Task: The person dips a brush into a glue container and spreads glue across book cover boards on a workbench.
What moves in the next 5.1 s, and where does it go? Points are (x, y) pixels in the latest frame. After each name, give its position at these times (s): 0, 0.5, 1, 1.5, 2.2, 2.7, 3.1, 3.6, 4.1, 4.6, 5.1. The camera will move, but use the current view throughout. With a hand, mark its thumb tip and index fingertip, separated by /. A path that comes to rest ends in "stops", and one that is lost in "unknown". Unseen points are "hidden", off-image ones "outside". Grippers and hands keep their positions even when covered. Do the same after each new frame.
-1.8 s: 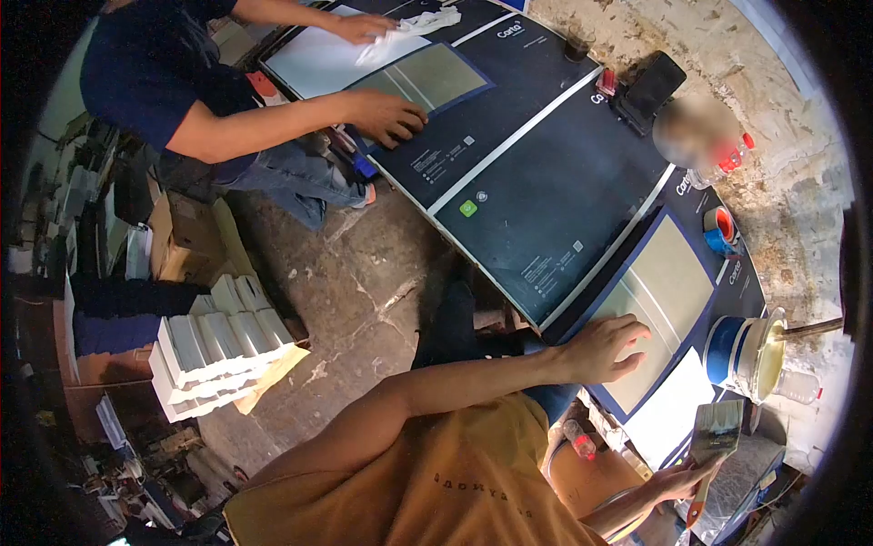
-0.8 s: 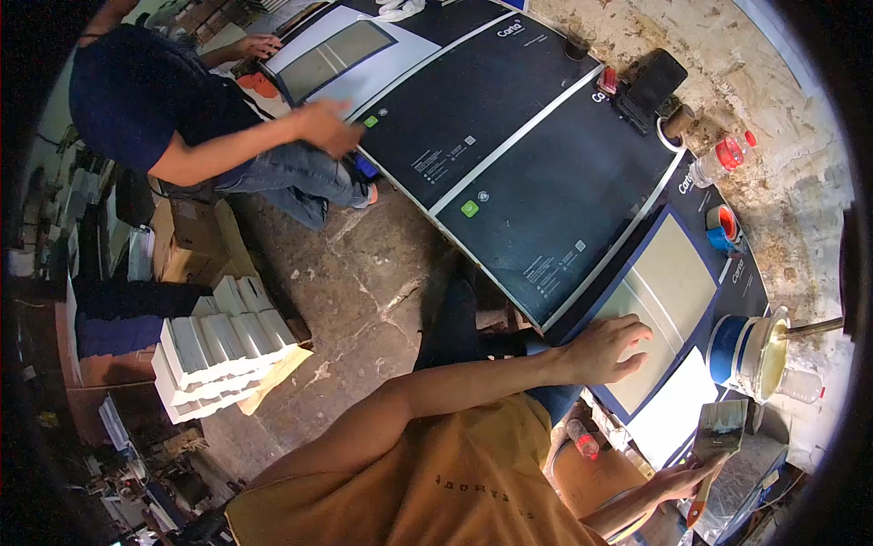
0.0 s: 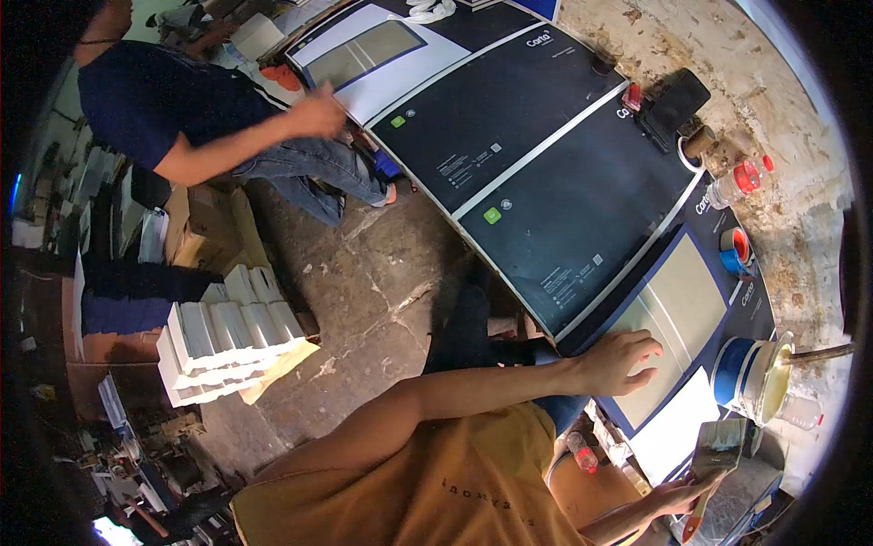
wide glue brush with orange-tipped handle: (711, 475) (709, 475) (710, 475) (712, 484) (803, 401) (797, 402) (799, 400) (818, 386) (738, 304) (731, 387) (696, 416)
left hand: (650, 374)/(658, 354) (650, 374)/(658, 353) (652, 375)/(659, 355) (653, 372)/(658, 352) (661, 375)/(669, 360) (658, 377)/(666, 362) (659, 379)/(667, 362) (663, 371)/(667, 359) (656, 340)/(648, 352) (640, 327)/(637, 345) (628, 319)/(635, 342)
right hand: (712, 475)/(717, 471) (699, 474)/(723, 476) (710, 476)/(717, 473) (709, 485)/(719, 483) (806, 397)/(800, 409) (804, 389)/(794, 401) (809, 383)/(798, 401) (824, 364)/(824, 379) (739, 296)/(744, 293) (738, 369)/(739, 372) (701, 398)/(701, 403)

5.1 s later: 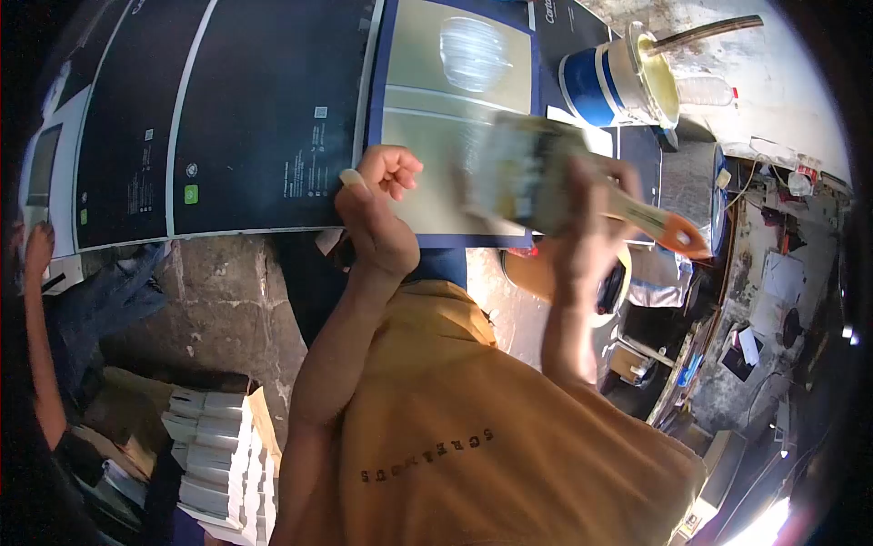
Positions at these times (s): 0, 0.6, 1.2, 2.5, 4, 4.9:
wide glue brush with orange-tipped handle: (587, 191) (568, 157) (604, 21) outside (595, 121) (585, 213)
left hand: (348, 175)/(413, 171) (379, 165)/(422, 175) (397, 155)/(430, 170) (402, 161)/(431, 179) (400, 170)/(397, 130) (338, 188)/(377, 143)
right hand: (575, 165)/(580, 168) (556, 146)/(560, 141) (587, 3)/outside outside (577, 99)/(584, 113) (568, 189)/(571, 202)

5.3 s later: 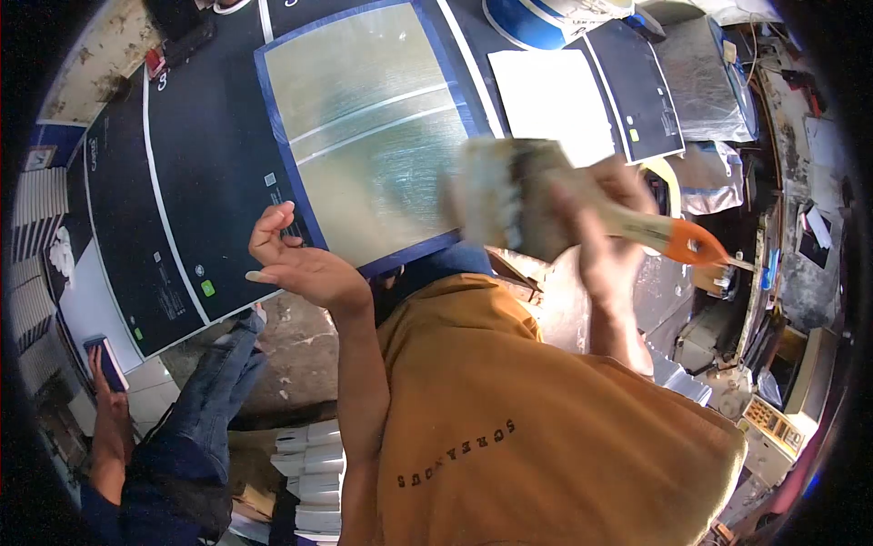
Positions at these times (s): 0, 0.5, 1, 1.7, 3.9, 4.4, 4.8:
wide glue brush with orange-tipped handle: (580, 212) (594, 176) (296, 312) (376, 382) hidden (423, 361) (477, 314)
left hand: (251, 277)/(282, 208) (178, 87)/(210, 39) outside/(294, 8) outside/(274, 39) unknown
right hand: (555, 185)/(577, 199) (570, 175)/(579, 149) (293, 284)/(255, 281) (366, 364)/(341, 361) unknown

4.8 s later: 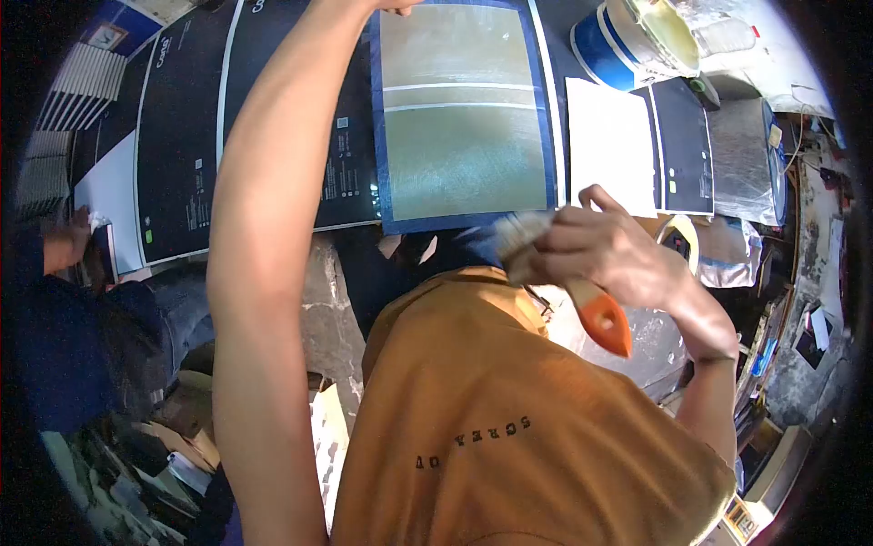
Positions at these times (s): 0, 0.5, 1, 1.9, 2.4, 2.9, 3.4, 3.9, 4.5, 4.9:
wide glue brush with orange-tipped handle: (536, 270) (593, 238) (609, 238) (562, 62) outside outside outside outside outside (580, 39)

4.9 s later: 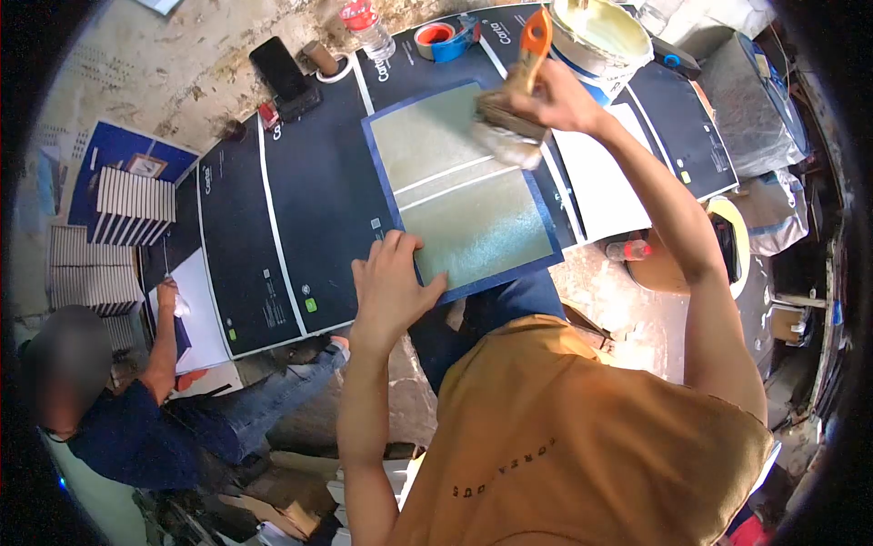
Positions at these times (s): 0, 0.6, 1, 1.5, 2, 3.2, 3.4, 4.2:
wide glue brush with orange-tipped handle: (520, 96) (625, 153) (680, 213) (669, 221) (679, 225) (696, 224) (686, 205) (673, 187)
blue-edged book cover board: (458, 182) (458, 182) (458, 182) (455, 180) (353, 221) (293, 275) stops
left hand: (438, 278)/(419, 250) (437, 276)/(416, 248) (415, 248)/(397, 229) (393, 183)/(366, 175) (300, 230)/(288, 222) (431, 122)/(394, 103) (435, 124)/(396, 106) unknown
right hand: (503, 93)/(512, 83) (600, 140)/(604, 145) (670, 195)/(669, 197) (666, 203)/(665, 202) (678, 207)/(678, 202) (690, 206)/(695, 202) (679, 191)/(688, 188) (668, 178)/(680, 177)

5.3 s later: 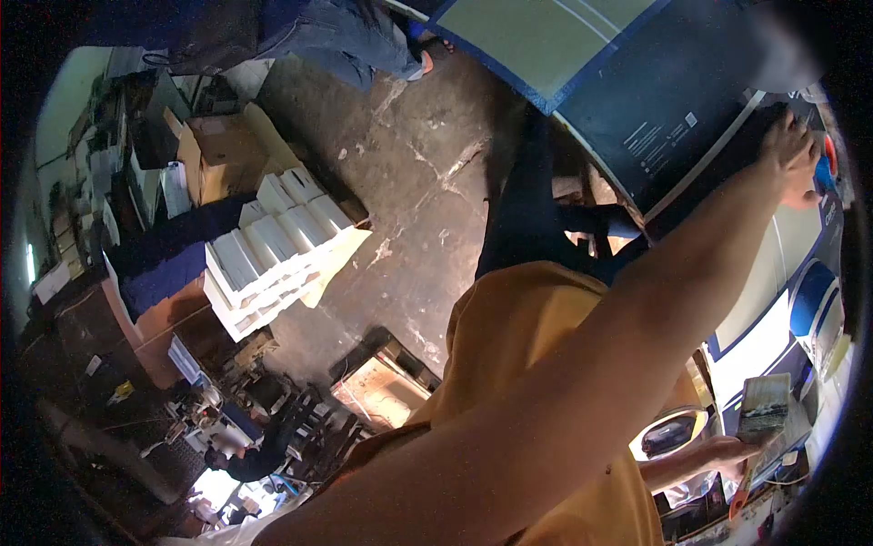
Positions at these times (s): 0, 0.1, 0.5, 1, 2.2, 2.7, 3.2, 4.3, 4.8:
wide glue brush with orange-tipped handle: (757, 440) (756, 439) (755, 438) (756, 432) hidden hidden hidden hidden (822, 377)
left hand: (812, 201)/(810, 138) (810, 198)/(809, 136) (812, 194)/(815, 138) (814, 187)/(818, 141) (820, 191)/(823, 160) (827, 195)/(830, 160) (829, 201)/(832, 167) (783, 251)/(791, 225) (776, 212)/(773, 210)

